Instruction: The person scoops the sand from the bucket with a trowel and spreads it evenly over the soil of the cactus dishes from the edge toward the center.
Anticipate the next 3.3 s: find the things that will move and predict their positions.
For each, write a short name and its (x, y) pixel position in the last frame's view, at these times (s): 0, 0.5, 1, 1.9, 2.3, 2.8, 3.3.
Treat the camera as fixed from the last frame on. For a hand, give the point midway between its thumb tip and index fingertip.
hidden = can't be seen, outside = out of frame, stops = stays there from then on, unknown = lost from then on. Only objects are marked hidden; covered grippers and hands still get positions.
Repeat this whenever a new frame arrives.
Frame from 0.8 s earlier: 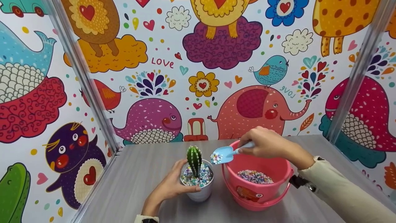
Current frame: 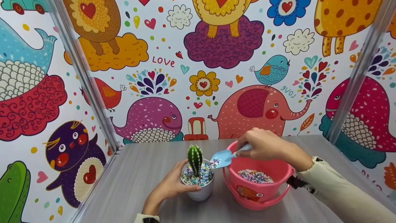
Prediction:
light blue plastic trowel: (227, 156) (224, 156) (223, 152) (215, 160) (214, 161) (217, 160) (239, 149)
right hand: (237, 158) (232, 158) (230, 154) (221, 163) (219, 164) (225, 163) (251, 155)

